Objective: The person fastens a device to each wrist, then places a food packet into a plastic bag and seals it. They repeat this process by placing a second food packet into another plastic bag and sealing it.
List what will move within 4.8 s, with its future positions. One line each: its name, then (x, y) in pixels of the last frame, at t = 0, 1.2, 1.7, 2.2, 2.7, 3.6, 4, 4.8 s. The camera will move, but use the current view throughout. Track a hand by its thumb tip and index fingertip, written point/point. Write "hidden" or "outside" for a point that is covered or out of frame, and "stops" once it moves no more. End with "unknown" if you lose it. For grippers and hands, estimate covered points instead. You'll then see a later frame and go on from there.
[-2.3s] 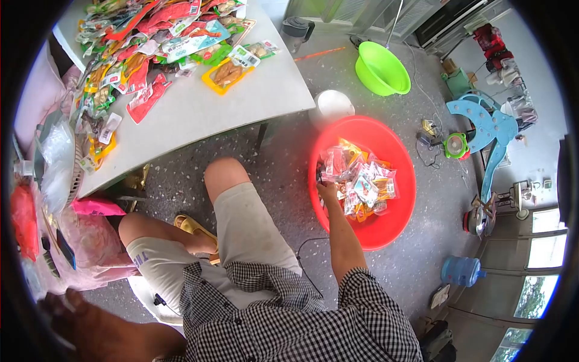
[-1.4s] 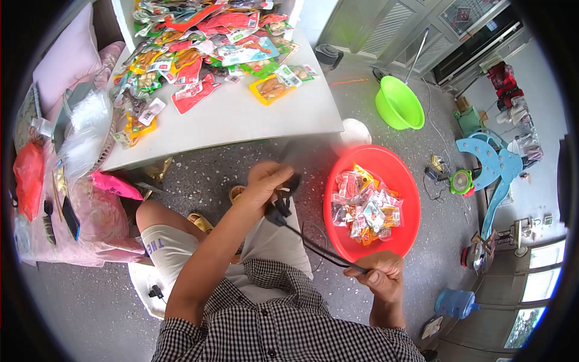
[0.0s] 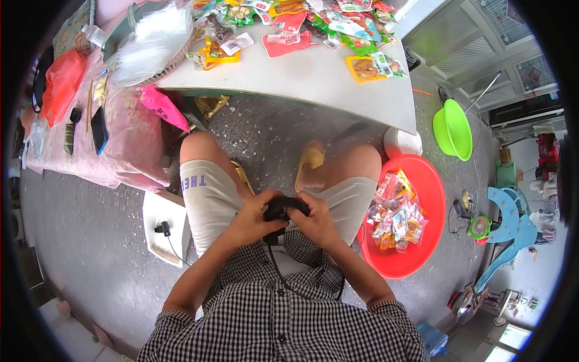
black wrist device with strap: (280, 214) (281, 187) (282, 187) (284, 185) (289, 182) (302, 194) (299, 197) (325, 196)
left hand: (282, 222)/(285, 199) (275, 196)/(274, 169) (282, 191)/(281, 159) (275, 198)/(275, 167) (284, 192)/(282, 166) (296, 197)/(295, 201) (295, 201)/(296, 197) (315, 198)/(311, 171)
right hand: (290, 210)/(292, 206) (331, 176)/(315, 164) (294, 172)/(268, 187) (329, 165)/(295, 151) (286, 177)/(287, 150) (296, 159)/(312, 142) (271, 157)/(277, 141) (325, 107)/(318, 105)

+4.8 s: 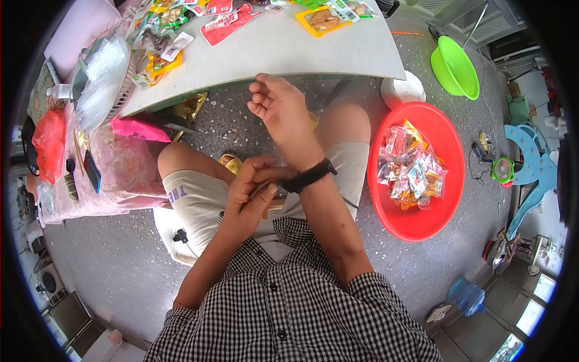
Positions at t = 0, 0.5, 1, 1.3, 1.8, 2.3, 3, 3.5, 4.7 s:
black wrist device with strap: (291, 183) (300, 172) (304, 177) (335, 183) (342, 187) (343, 188) (339, 186) (340, 189) (361, 206)
left hand: (277, 188)/(270, 156) (309, 192)/(303, 161) (314, 186)/(314, 178) (340, 206)/(329, 179) (343, 214)/(331, 180) (342, 220)/(329, 179) (341, 217)/(326, 179) (341, 220)/(327, 181) (348, 248)/(343, 200)
right hand: (269, 79)/(261, 79) (329, 59)/(323, 54) (293, 67)/(289, 67) (331, 57)/(322, 55) (336, 68)/(329, 63) (332, 69)/(328, 67) (331, 70)/(324, 68) (328, 68)/(321, 67) (346, 68)/(338, 66)

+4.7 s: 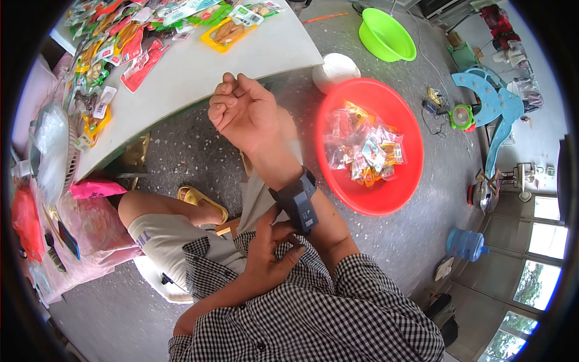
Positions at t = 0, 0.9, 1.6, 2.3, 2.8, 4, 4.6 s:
black wrist device with strap: (299, 205) (330, 197) (286, 203) (295, 199) (298, 191) (252, 233) (245, 268)
black wrist device with strap: (166, 279) (166, 279) (166, 279) (166, 279) (166, 279) (135, 278) (158, 209)
left hand: (300, 248)/(278, 204) (341, 262)/(317, 205) (294, 240)/(287, 211) (161, 269)/(162, 260) (186, 293)/(183, 297) (147, 297)/(146, 290) (183, 256)/(176, 241)
right hand: (243, 77)/(233, 79) (292, 77)/(282, 70) (278, 83)/(260, 87) (263, 100)/(253, 104) (256, 101)/(247, 103) (193, 142)/(187, 146) (172, 195)/(163, 182)

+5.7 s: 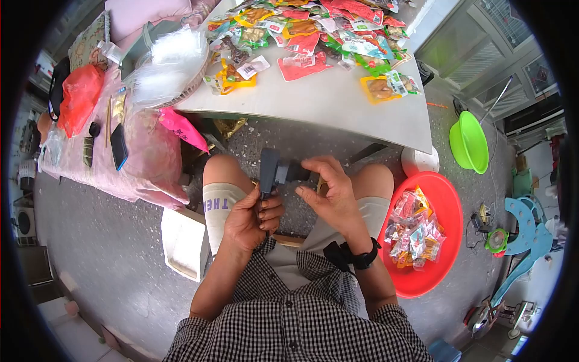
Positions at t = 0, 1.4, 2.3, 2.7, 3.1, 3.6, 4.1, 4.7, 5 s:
black wrist device with strap: (340, 256) (333, 257) (326, 258) (324, 266) (316, 269) (314, 284) (322, 289) (331, 282) (328, 293)
black wrist device with strap: (276, 172) (297, 196) (275, 190) (258, 203) (250, 212) (249, 231) (237, 239) (257, 241) (260, 249)
left hand: (254, 182)/(269, 192) (281, 215)/(288, 196) (256, 201)/(272, 182) (234, 206)/(238, 170) (227, 197)/(234, 166) (259, 222)/(257, 162) (228, 240)/(242, 157) (259, 219)/(258, 180) (257, 217)/(270, 178)
right hand: (303, 187)/(308, 166) (301, 177)/(308, 161) (326, 158)/(299, 143) (292, 202)/(268, 187) (272, 229)/(263, 207) (271, 244)/(260, 223) (280, 264)/(272, 245) (277, 258)/(273, 243) (275, 261)/(274, 254)

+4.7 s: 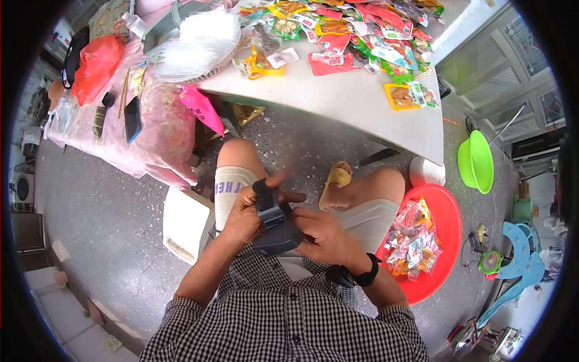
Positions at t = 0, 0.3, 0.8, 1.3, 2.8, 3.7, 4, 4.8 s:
black wrist device with strap: (342, 275) (338, 286) (340, 292) (346, 297) (325, 284) (338, 285) (334, 288) (388, 244)
black wrist device with strap: (275, 226) (277, 235) (302, 230) (272, 246) (266, 234) (264, 234) (274, 240) (238, 212)
left hand: (280, 204)/(281, 167) (280, 201)/(292, 166) (325, 210)/(329, 183) (352, 188)/(352, 160) (332, 151)/(331, 153) (309, 98)/(328, 105) (330, 98)/(339, 103) (267, 106)/(271, 109)
right hand: (291, 246)/(289, 231) (288, 249)/(288, 241) (297, 254)/(293, 244) (282, 266)/(280, 256) (280, 261)/(267, 242) (284, 246)/(276, 229) (276, 244)/(269, 216) (426, 71)/(411, 59)

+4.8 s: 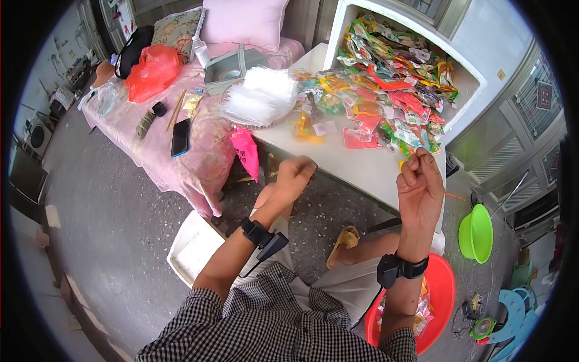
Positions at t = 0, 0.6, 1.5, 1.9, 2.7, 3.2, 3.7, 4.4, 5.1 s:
black wrist device with strap: (390, 270) (379, 230) (393, 242) (394, 245) (386, 236) (381, 242) (389, 244) (388, 248) (384, 229)
black wrist device with strap: (269, 243) (316, 276) (324, 275) (266, 208) (255, 112) (234, 110) (271, 157) (326, 195) (329, 207)
clear plastic bag: hidden hidden hidden hidden (275, 86) (269, 77) (334, 114) (363, 174) (374, 177)
left hand: (312, 166)/(314, 169) (360, 194)/(385, 198) (400, 245)/(403, 226) (319, 125)/(321, 123) (278, 68)/(283, 66) (265, 42)/(268, 38) (336, 63)/(336, 65) (365, 128)/(364, 121) (379, 168)/(376, 168)
right hand: (426, 157)/(418, 150) (405, 124)/(401, 121) (420, 155)/(415, 151) (409, 160)/(405, 157) (383, 169)/(379, 168) (376, 175)/(372, 174) (367, 196)/(373, 159) (391, 178)/(383, 178) (374, 176)/(377, 170)

